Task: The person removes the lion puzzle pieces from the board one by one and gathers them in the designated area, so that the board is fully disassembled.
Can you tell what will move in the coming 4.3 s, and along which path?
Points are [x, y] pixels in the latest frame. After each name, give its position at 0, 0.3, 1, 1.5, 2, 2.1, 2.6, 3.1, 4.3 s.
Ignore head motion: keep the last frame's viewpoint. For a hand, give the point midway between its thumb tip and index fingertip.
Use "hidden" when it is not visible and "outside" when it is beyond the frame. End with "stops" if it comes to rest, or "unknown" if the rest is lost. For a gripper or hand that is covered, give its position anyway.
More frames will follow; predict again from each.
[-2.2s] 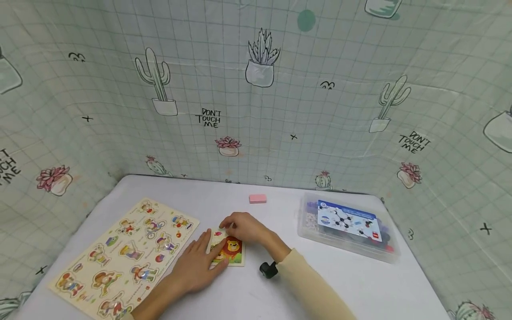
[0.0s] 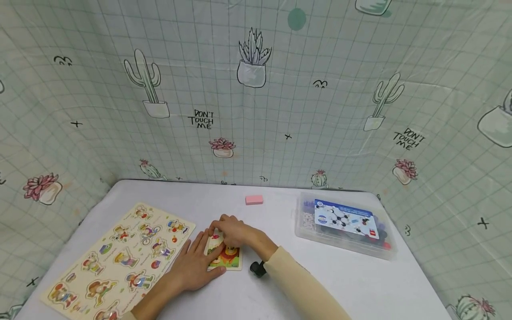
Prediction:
cream jigsaw piece with pink flower: [215, 237] [215, 237] [216, 235] [214, 236] [215, 233] [218, 232] [237, 231] [250, 242] [249, 244]
right hand: [221, 237] [221, 237] [219, 234] [214, 234] [216, 229] [219, 225] [237, 223] [250, 235] [251, 237]

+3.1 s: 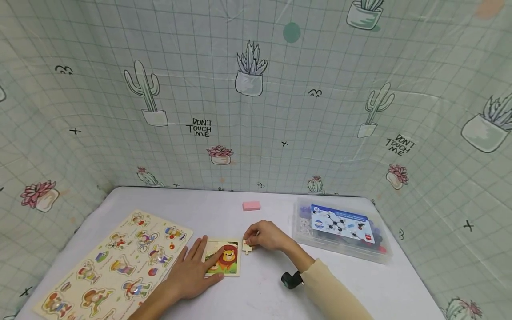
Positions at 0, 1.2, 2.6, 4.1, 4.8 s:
right hand: [248, 240] [249, 242] [249, 242] [225, 243] [224, 244]

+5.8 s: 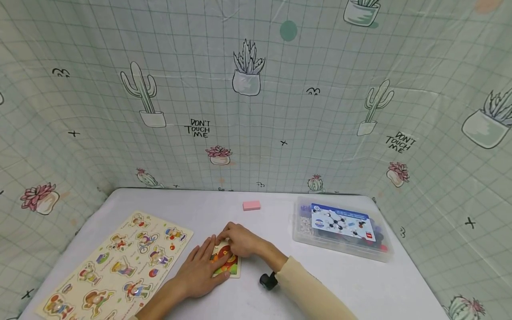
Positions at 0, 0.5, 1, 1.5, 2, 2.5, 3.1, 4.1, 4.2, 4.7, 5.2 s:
cream jigsaw piece with a bit of mane: [222, 245] [222, 245] [222, 244] [222, 244] [222, 244] [221, 244] [244, 238] [258, 247] stops
right hand: [227, 243] [226, 242] [224, 241] [224, 240] [225, 242] [223, 243] [247, 232] [263, 243] stops

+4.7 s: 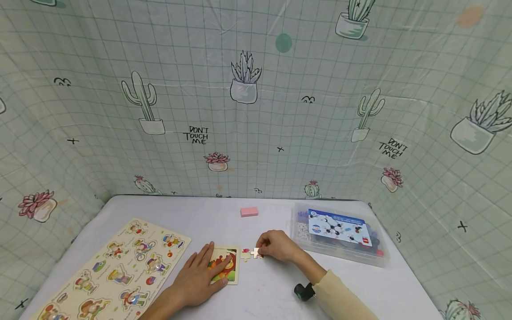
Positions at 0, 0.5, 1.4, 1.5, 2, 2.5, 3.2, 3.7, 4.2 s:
right hand: [260, 249] [261, 249] [261, 249] [261, 249] [260, 248] [244, 248] [236, 254] stops

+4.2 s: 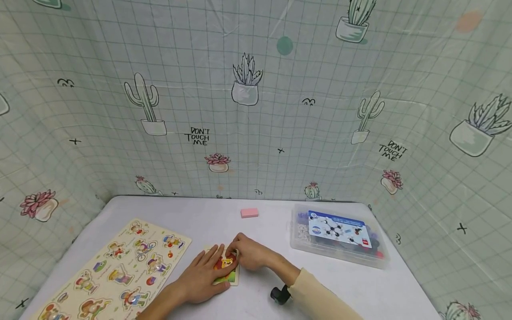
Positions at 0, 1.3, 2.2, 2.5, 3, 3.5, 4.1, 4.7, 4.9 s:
jigsaw corner piece with red-brown mane: [232, 254] [242, 238] [271, 255] stops
right hand: [236, 255] [242, 238] [270, 251] stops

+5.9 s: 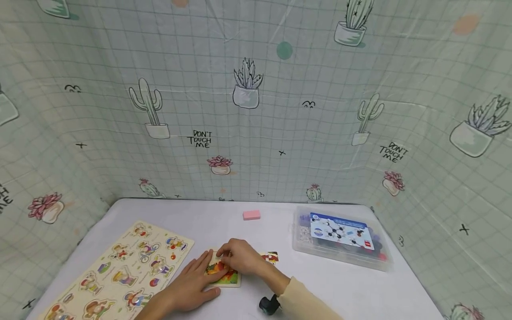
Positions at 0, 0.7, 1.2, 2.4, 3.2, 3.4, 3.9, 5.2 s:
jigsaw piece with green foliage: [212, 266] [212, 266] [212, 266] [211, 265] [211, 264] [216, 260] [239, 257] [247, 269]
right hand: [222, 257] [218, 259] [218, 260] [216, 261] [216, 259] [221, 253] [244, 251] [250, 264]

